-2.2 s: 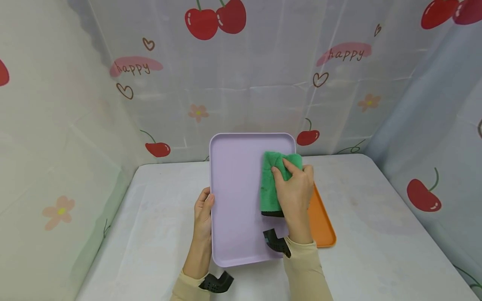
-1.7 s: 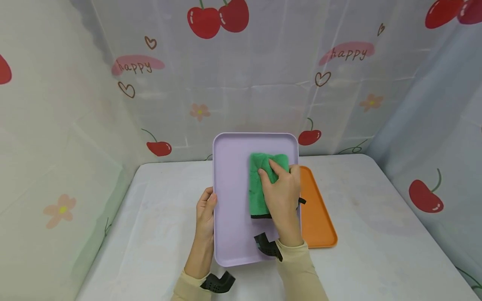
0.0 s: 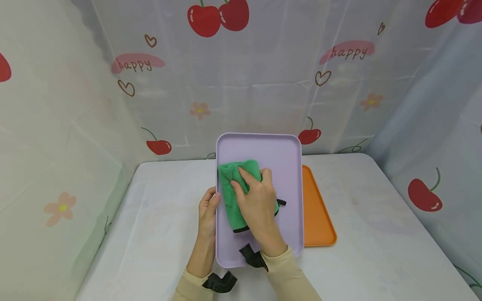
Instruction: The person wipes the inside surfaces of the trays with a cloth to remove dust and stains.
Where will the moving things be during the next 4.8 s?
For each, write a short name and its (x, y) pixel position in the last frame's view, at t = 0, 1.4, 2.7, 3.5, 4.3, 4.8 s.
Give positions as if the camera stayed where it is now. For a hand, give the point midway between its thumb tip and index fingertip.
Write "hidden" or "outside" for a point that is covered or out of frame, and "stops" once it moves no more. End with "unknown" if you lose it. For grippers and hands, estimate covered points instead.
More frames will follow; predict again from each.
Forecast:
purple plastic tray: (260, 198) (251, 196) (255, 196) (253, 195) (246, 193) (246, 193)
green cleaning cloth: (244, 194) (282, 191) (237, 204) (241, 203) (271, 197) (275, 198)
left hand: (223, 190) (216, 190) (220, 189) (218, 189) (211, 188) (212, 188)
right hand: (238, 174) (280, 172) (228, 185) (233, 184) (270, 178) (276, 178)

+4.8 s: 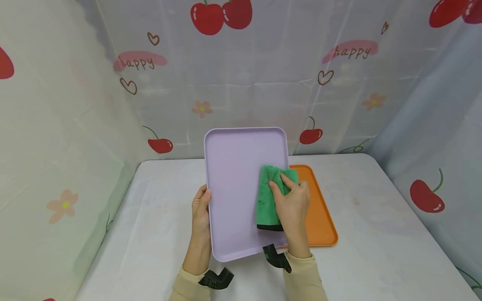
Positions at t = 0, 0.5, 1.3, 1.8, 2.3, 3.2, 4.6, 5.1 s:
green cleaning cloth: (277, 197) (273, 196) (245, 206) (235, 211) (239, 210) (275, 202) (256, 209) (236, 217)
right hand: (278, 178) (274, 178) (239, 185) (228, 191) (231, 190) (272, 183) (251, 189) (228, 196)

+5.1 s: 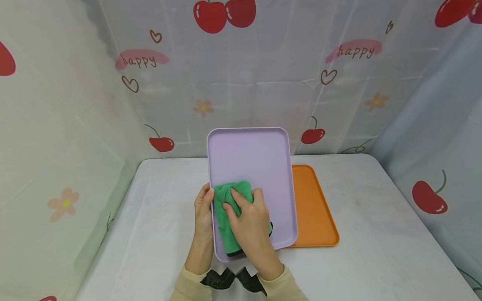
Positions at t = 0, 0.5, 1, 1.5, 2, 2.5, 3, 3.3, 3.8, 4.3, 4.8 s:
green cleaning cloth: (237, 217) (237, 218) (240, 217) (257, 214) (282, 212) (279, 214) (260, 221) (245, 227) (239, 230) (244, 230) (271, 228)
right hand: (230, 196) (229, 197) (232, 197) (252, 194) (280, 193) (279, 195) (256, 201) (238, 207) (229, 210) (235, 209) (266, 208)

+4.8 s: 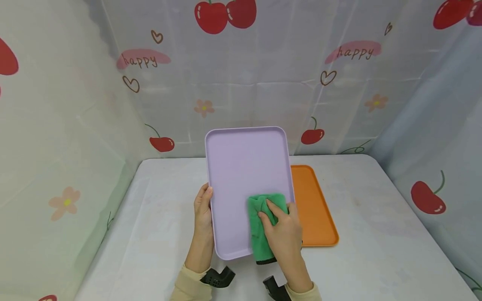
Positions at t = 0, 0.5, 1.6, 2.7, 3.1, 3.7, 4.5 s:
green cleaning cloth: (271, 227) (286, 227) (259, 233) (243, 239) (256, 239) (289, 234) (280, 239)
right hand: (265, 208) (283, 208) (252, 213) (232, 221) (247, 221) (282, 215) (274, 219)

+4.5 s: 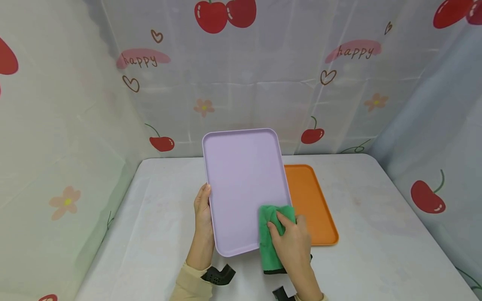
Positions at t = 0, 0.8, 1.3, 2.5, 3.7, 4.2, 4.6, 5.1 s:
purple plastic tray: (248, 191) (249, 192) (251, 192) (254, 194) (226, 194) (219, 207) (221, 209) (225, 208)
green cleaning cloth: (280, 238) (246, 249) (241, 253) (287, 248) (348, 218) (368, 217) (365, 223) (363, 225)
left hand: (213, 185) (215, 185) (216, 184) (218, 185) (193, 186) (189, 196) (193, 198) (197, 197)
right hand: (274, 219) (237, 231) (230, 236) (277, 232) (344, 199) (364, 201) (359, 207) (357, 213)

